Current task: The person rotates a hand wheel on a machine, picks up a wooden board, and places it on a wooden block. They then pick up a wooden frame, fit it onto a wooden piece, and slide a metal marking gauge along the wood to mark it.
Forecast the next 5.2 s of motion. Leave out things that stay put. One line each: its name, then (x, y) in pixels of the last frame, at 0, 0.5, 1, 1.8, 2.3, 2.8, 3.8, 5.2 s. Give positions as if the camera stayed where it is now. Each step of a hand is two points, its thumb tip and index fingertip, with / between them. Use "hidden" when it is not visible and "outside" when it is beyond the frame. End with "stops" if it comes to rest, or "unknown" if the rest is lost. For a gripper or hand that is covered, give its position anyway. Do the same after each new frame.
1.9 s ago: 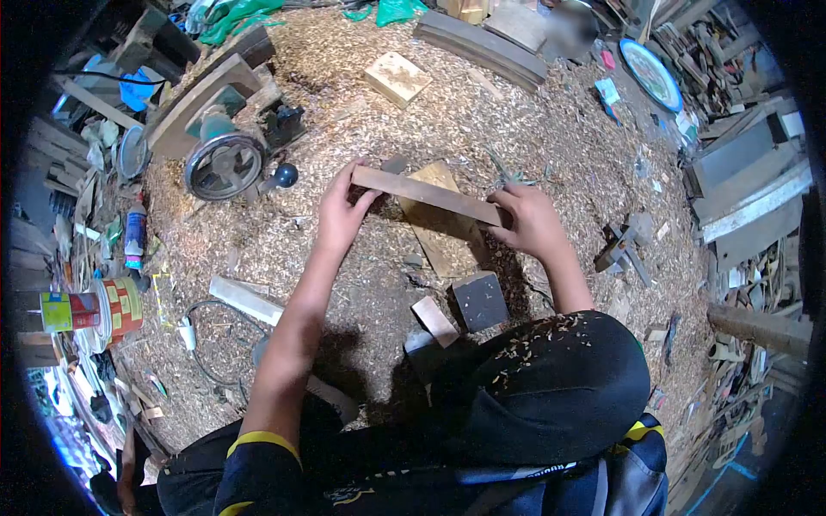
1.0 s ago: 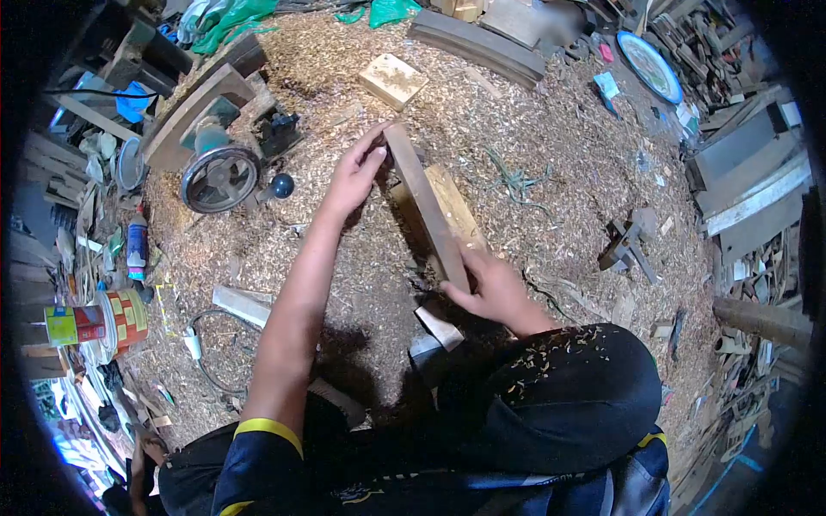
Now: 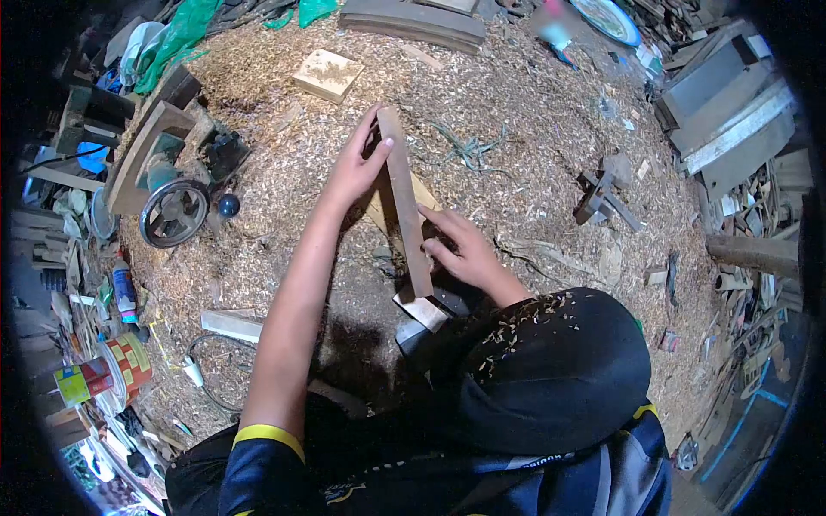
long brown wooden board: (405, 203) (403, 212) (401, 206) (422, 209) (406, 209) (433, 235) (428, 237) (443, 218)
marking gauge with metal crossbar: (601, 197) (601, 197) (598, 190) (524, 144) (462, 167) (419, 181) (395, 178) (358, 154)
left hand: (392, 139)/(379, 104) (409, 182)/(370, 133) (401, 181)/(357, 136) (405, 180)/(349, 157) (355, 174)/(338, 146) (380, 205)/(363, 185) (378, 210)/(360, 187) (356, 178)/(342, 152)
right hand: (420, 250)/(421, 209) (563, 207)/(585, 196) (598, 201)/(606, 204) (543, 174)/(542, 164) (483, 200)/(494, 156) (450, 209)/(449, 170) (413, 209)/(416, 161) (379, 194)/(379, 151)

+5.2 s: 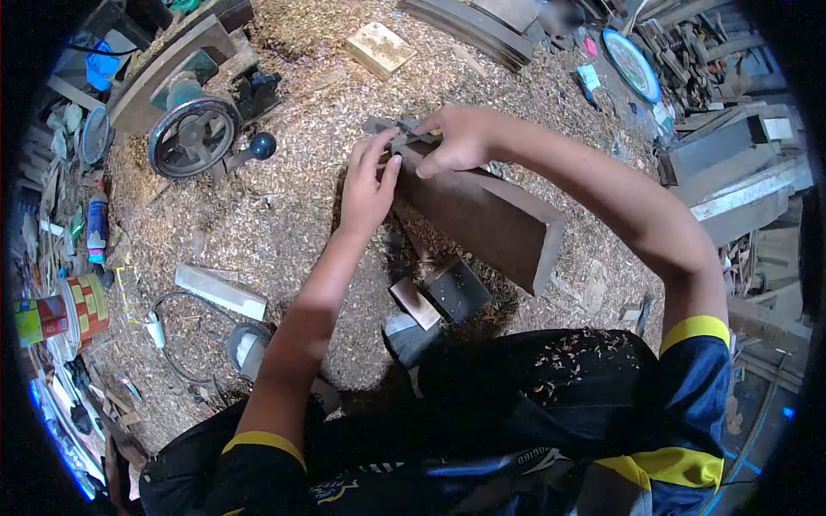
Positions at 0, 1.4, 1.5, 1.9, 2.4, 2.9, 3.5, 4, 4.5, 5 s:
long brown wooden board: (475, 217) (417, 197) (409, 207) (373, 224) (419, 226) (424, 226) (426, 228) (427, 228) (425, 222) (426, 241)
marking gauge with metal crossbar: (410, 133) (416, 123) (418, 124) (422, 147) (419, 143) (420, 146) (421, 146) (421, 145) (422, 143) (427, 156)
left hand: (397, 157)/(391, 126) (408, 214)/(385, 160) (414, 210)/(394, 162) (414, 215)/(396, 186) (416, 213)/(407, 176) (419, 218)/(388, 173) (417, 213)/(387, 170) (418, 213)/(386, 169) (421, 212)/(385, 167) (421, 230)/(389, 193)
right hand: (427, 177)/(426, 137) (436, 188)/(397, 129) (431, 173)/(401, 126) (438, 182)/(419, 121) (434, 175)/(414, 121) (441, 180)/(413, 123) (438, 181)/(413, 125) (440, 178)/(413, 125) (440, 179)/(408, 124) (443, 192)/(411, 144)

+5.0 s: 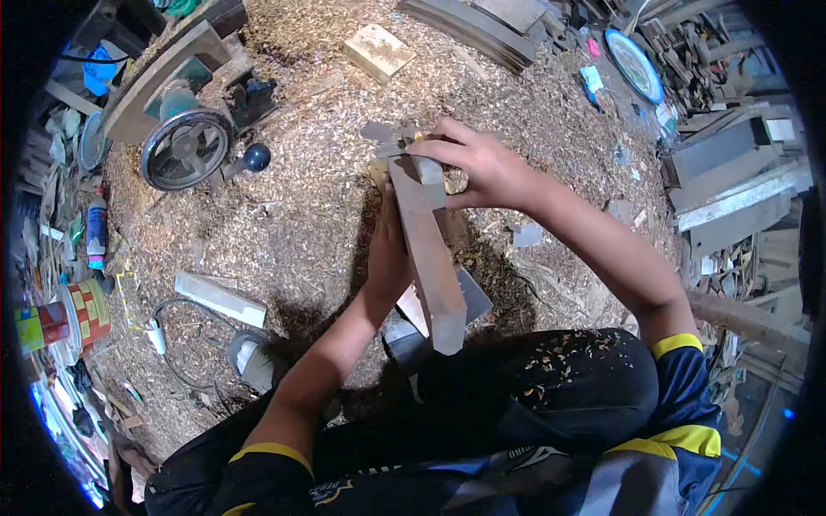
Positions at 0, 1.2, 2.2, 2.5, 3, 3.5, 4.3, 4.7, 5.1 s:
long brown wooden board: (426, 248) (436, 209) (437, 209) (436, 208) (435, 205) (433, 201) (437, 220) (427, 208) (429, 211)
marking gauge with metal crossbar: (426, 165) (432, 128) (427, 126) (425, 125) (421, 119) (416, 111) (437, 154) (443, 173) (445, 181)
left hand: (421, 237)/(389, 199) (429, 219)/(406, 169) (437, 218)/(411, 188) (437, 221)/(410, 189) (438, 221)/(405, 184) (439, 221)/(405, 183) (447, 244)/(409, 190) (458, 274)/(416, 210) (460, 278)/(420, 210)
right hand: (443, 201)/(409, 153) (462, 195)/(437, 160) (409, 144)/(421, 93) (391, 150)/(422, 93) (390, 139)/(416, 84) (384, 132)/(410, 78) (409, 178)/(434, 118) (414, 194)/(439, 134) (417, 206)/(442, 145)

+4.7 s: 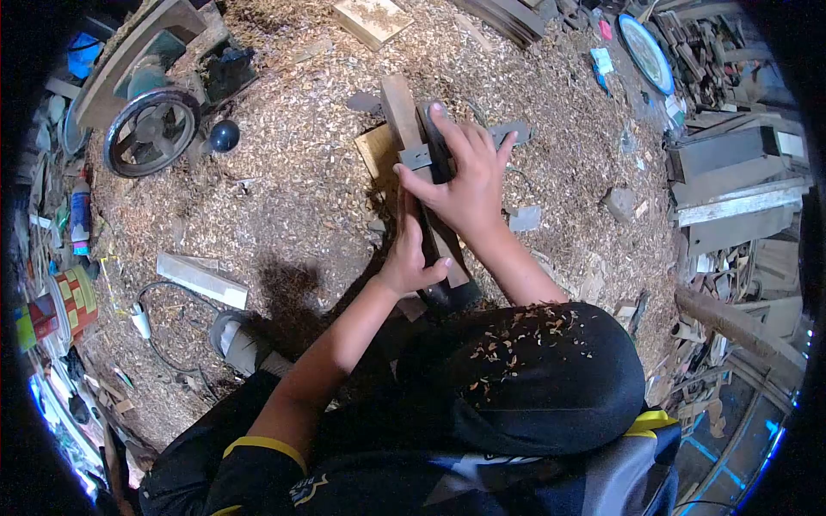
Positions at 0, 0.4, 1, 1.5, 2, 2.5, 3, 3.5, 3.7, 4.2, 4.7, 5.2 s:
long brown wooden board: (418, 187) (420, 191) (420, 192) (419, 190) (419, 190) (415, 186) (413, 170) (412, 156) (412, 150) (423, 182) (420, 174) (417, 167)
marking gauge with metal crossbar: (436, 151) (438, 160) (438, 162) (437, 161) (436, 160) (431, 162) (432, 158) (431, 150) (432, 151) (440, 157) (441, 174) (438, 176)
right hand: (402, 173)/(434, 107) (405, 186)/(436, 120) (405, 185)/(436, 119) (403, 182)/(436, 116) (400, 179)/(435, 118) (397, 184)/(430, 119) (402, 180)/(434, 119) (400, 174)/(431, 112) (399, 174)/(432, 112) (407, 177)/(440, 115) (410, 196)/(443, 133) (409, 196)/(440, 134)

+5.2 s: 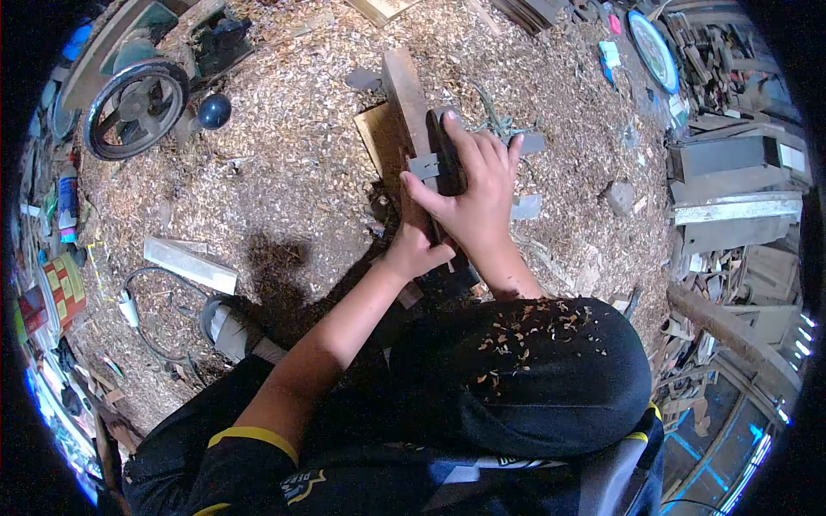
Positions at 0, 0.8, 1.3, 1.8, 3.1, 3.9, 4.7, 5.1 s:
long brown wooden board: (421, 150) (415, 157) (419, 174) (422, 155) (421, 155) (417, 143) (409, 143) (411, 137)
marking gauge with metal crossbar: (444, 160) (434, 132) (437, 125) hidden (446, 174) (444, 152) stops
left hand: (460, 247)/(432, 179) (456, 244)/(424, 180) (454, 238)/(418, 176) (458, 250)/(433, 175) (469, 260)/(457, 180) (396, 181)/(394, 144) (357, 34)/(396, 37) (361, 26)/(403, 39)
right hand: (411, 180)/(448, 116) (403, 155)/(439, 91) (399, 143)/(436, 80) unknown

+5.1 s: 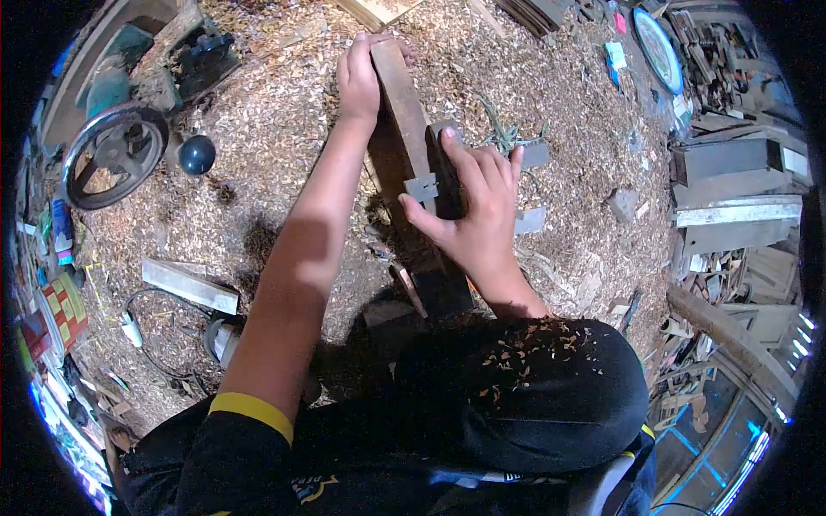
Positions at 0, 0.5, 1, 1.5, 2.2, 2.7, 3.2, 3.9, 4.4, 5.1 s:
long brown wooden board: (413, 161) (417, 159) (416, 146) (417, 168) (411, 173) (417, 186) (425, 199) (425, 190) (413, 175) (415, 175)
marking gauge with metal crossbar: (445, 179) (450, 178) (443, 158) (440, 145) (428, 110) (431, 112) (427, 116) (431, 116) (426, 108) (435, 111)
left hand: (356, 35)/(403, 48) (355, 38)/(400, 52) (361, 39)/(402, 53) (360, 40)/(401, 54) (354, 42)/(396, 52) (347, 122)/(358, 93) (472, 286)/(479, 271) (484, 270)/(459, 269) (477, 265)/(475, 263) (478, 264)/(483, 264)
right hand: (409, 203)/(447, 132) (414, 203)/(451, 131) (406, 179)/(445, 111) (403, 166)/(441, 96) (392, 133)/(424, 64) (408, 127)/(431, 69) (407, 138)/(429, 69) (390, 143)/(429, 67) (393, 131)/(421, 59) (398, 131)/(425, 58)

